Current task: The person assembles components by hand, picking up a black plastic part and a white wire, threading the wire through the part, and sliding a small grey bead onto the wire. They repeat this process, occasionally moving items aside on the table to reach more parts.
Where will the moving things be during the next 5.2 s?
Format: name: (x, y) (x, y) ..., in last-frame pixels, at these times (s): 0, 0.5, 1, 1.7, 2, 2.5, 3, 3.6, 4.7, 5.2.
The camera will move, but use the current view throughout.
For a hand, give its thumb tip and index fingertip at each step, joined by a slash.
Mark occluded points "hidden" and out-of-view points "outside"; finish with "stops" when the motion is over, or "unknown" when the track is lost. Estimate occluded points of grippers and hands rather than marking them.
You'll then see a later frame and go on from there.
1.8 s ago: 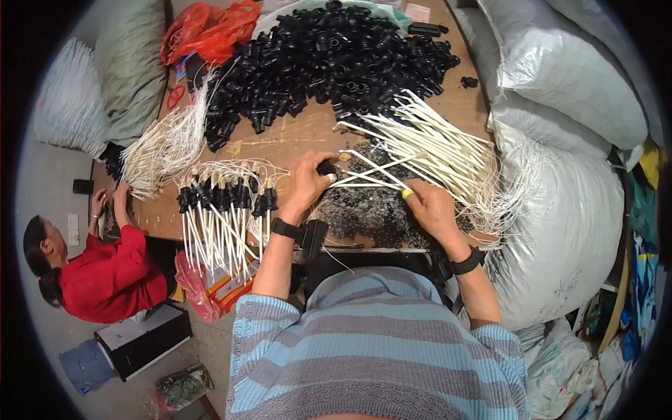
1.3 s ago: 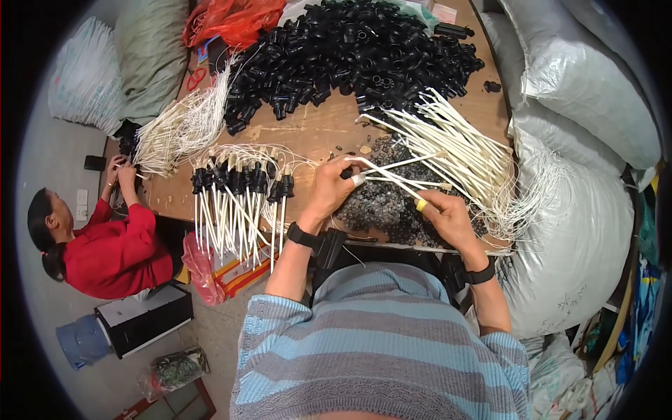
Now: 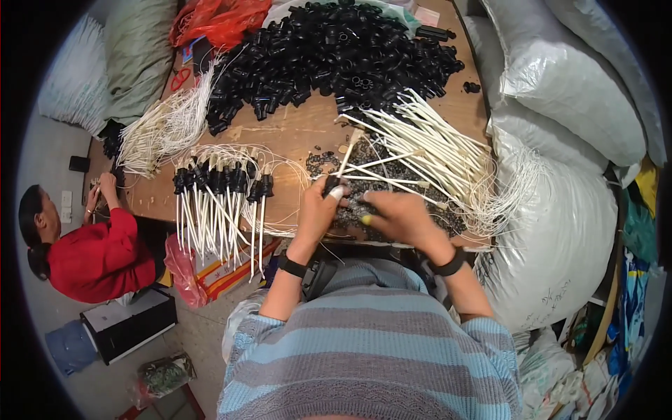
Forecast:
black plastic socket: (332, 186) (331, 188) (345, 198) (357, 208) (362, 215) (353, 205) (351, 206) (356, 216) (367, 216) (370, 208)
white tube with wire: (338, 176) (336, 179) (350, 192) (343, 208) (353, 211) (364, 207) (362, 207) (355, 214) (349, 223) (358, 212)
left hand: (337, 188)/(340, 182) (341, 193)/(341, 185) (343, 205)/(350, 185) (342, 213)/(356, 195) (350, 217)/(367, 194) (358, 208)/(357, 196) (356, 208)/(356, 197) (345, 202)/(350, 190) (318, 184)/(323, 174) (301, 166)/(306, 154)
right hand: (372, 210)/(371, 198) (365, 207)/(372, 206) (374, 207)/(371, 197) (370, 208)/(369, 201) (370, 212)/(365, 202) (373, 207)/(369, 202) (372, 209)/(369, 201) (367, 219)/(363, 209) (366, 211)/(362, 208) (379, 202)/(376, 200)

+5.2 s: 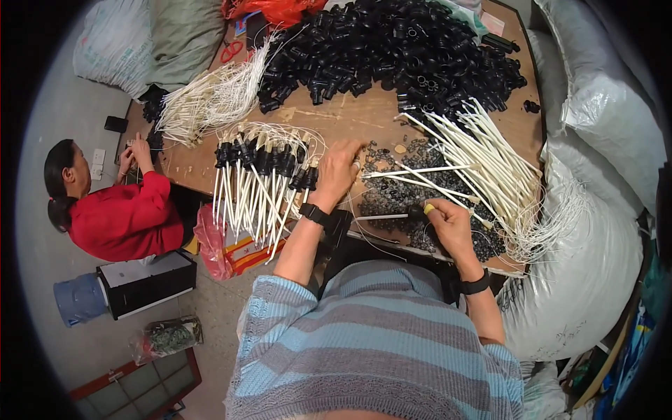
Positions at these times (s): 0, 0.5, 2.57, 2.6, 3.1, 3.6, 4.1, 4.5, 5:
black plastic socket: (417, 213) (420, 206) (411, 215) (409, 215) (286, 166) hidden hidden hidden hidden
white tube with wire: (404, 215) (417, 209) (378, 218) (374, 219) (275, 192) hidden hidden hidden hidden
black plastic socket: hidden hidden hidden hidden hidden hidden (370, 134) (382, 161) (383, 179)
white tube with wire: (419, 170) (419, 170) (419, 170) (419, 170) (419, 170) (416, 173) (443, 154) (440, 190) (435, 204)
left hand: (353, 159)/(360, 147) (410, 200)/(417, 194) (398, 221)/(406, 206) (397, 221)/(405, 207) (292, 173)/(279, 155) (338, 107)/(345, 85) (351, 143)/(370, 129) (373, 169)/(384, 152) (379, 188)/(390, 168)
right hand: (427, 210)/(424, 207) (428, 197)/(428, 191) (413, 218)/(414, 212) (412, 218)/(412, 212) (395, 234)/(392, 206) (434, 201)/(434, 180) (471, 166)/(472, 161) (444, 195)/(440, 185) (433, 206)/(432, 197)

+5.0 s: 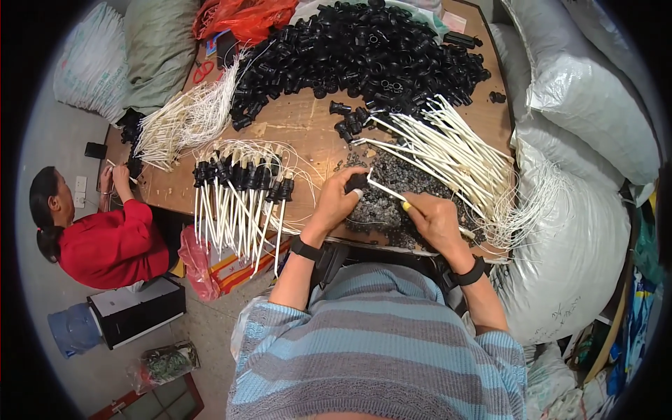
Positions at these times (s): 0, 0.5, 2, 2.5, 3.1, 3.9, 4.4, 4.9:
black plastic socket: (357, 183) (380, 201) (376, 205) (379, 216) (374, 211) (392, 230) (386, 229) (379, 233)
white tube with wire: (410, 202) (407, 211) (351, 213) (362, 223) (363, 212) (376, 243) (374, 245) (368, 239)
left hand: (354, 192)/(363, 172) (362, 202)/(378, 190) (362, 215)/(376, 196) (375, 219)/(386, 199) (376, 212)/(378, 204) (332, 178)/(338, 164) (373, 232)/(379, 217) (367, 221)/(375, 216)
right hand: (408, 204)/(406, 195) (403, 210)/(399, 192) (396, 210)/(395, 203) (394, 219)/(386, 207) (393, 214)/(388, 203) (395, 212)/(394, 206) unknown

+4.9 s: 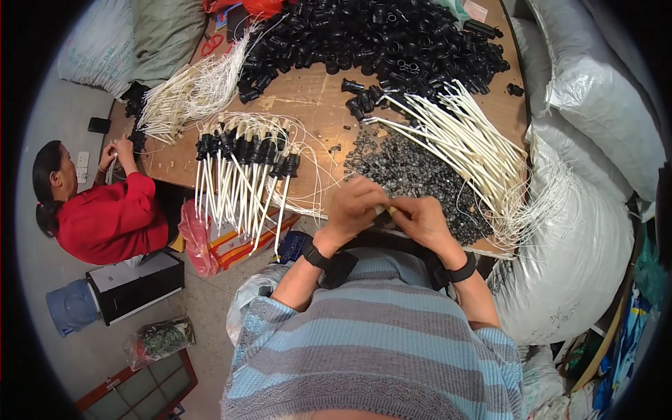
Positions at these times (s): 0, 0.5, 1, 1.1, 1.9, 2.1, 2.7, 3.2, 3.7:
black plastic socket: (384, 217) (403, 203) (397, 201) (397, 202) (393, 200) (395, 199) (388, 196) (403, 199) (388, 200)
white tube with wire: (373, 223) (383, 206) (367, 199) (367, 199) (364, 197) (366, 194) (367, 200) (376, 205) (356, 209)
left hand: (373, 203)/(382, 199) (365, 174)/(373, 145) (391, 185)/(399, 156) (389, 188)/(397, 167) (388, 186)/(396, 176) (390, 185)/(397, 172) (384, 185)/(383, 184) (393, 207)/(407, 189) (385, 202)/(392, 190)
right hand: (392, 212)/(389, 207) (407, 188)/(406, 187) (401, 186)/(394, 188) (401, 188)/(396, 189) (396, 189)/(393, 190) (399, 189)/(396, 188) (399, 196)/(398, 191) (420, 192)/(416, 179) (405, 205)/(397, 190)

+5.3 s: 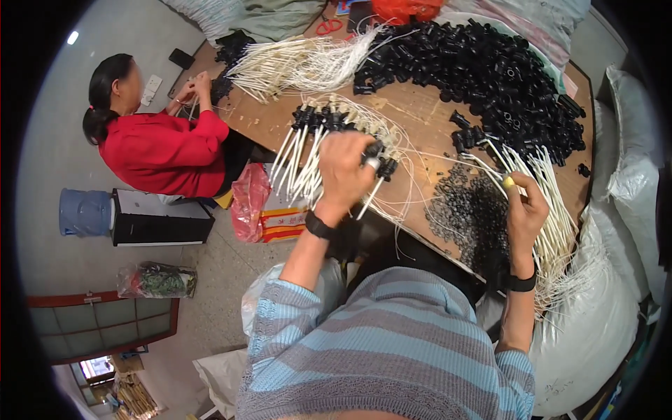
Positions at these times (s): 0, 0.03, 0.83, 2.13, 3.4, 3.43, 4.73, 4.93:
black plastic socket: (459, 142) (459, 142) (451, 150) (437, 214) (457, 220) (457, 220) (468, 239) (475, 233)
white tube with wire: hidden hidden (504, 204) (480, 241) (436, 215) (436, 216) (456, 237) (448, 221)
left hand: (381, 164)/(384, 152) (364, 150)/(364, 137) (443, 149)/(458, 141) (441, 213)/(457, 208) (442, 221)/(462, 208) (442, 222)/(462, 209) (433, 179)/(443, 169) (469, 221)/(484, 216)
right hand: (487, 195)/(487, 184) (486, 192)/(487, 182) (523, 221)/(526, 216) (483, 248)/(483, 239) (470, 232)/(469, 223) (470, 232)/(469, 223) (477, 231)/(476, 229) (475, 224)/(473, 218)

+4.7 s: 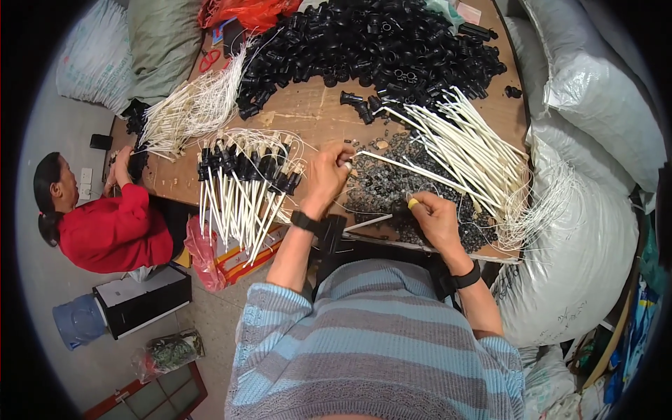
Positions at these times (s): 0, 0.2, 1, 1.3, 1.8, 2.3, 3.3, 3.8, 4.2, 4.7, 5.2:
black plastic socket: (404, 214) (407, 207) (394, 200) (388, 201) (403, 208) (399, 211) (330, 198) (361, 252) (358, 244) (222, 158) hidden
white tube with wire: (391, 216) (374, 206) (375, 195) (373, 198) (371, 212) (359, 211) (309, 206) (355, 258) (350, 254) (217, 186) hidden
left hand: (348, 168)/(353, 154) (395, 198)/(408, 187) (386, 199)/(392, 186) (383, 199)/(388, 193) (391, 215)/(405, 195) (395, 218)/(399, 204) (328, 206)/(329, 188) (367, 250)/(374, 251) (353, 249)/(363, 241) (230, 162)/(218, 148) (407, 153)/(412, 146)
right hand: (411, 202)/(409, 200) (406, 195)/(403, 191) (401, 200)/(401, 196) (397, 204)/(397, 199) (419, 204)/(415, 191) (401, 216)/(408, 210) (366, 221)/(363, 197) (367, 247)/(376, 248) (368, 249)/(375, 241) (399, 205)/(402, 192) (454, 188)/(454, 186)

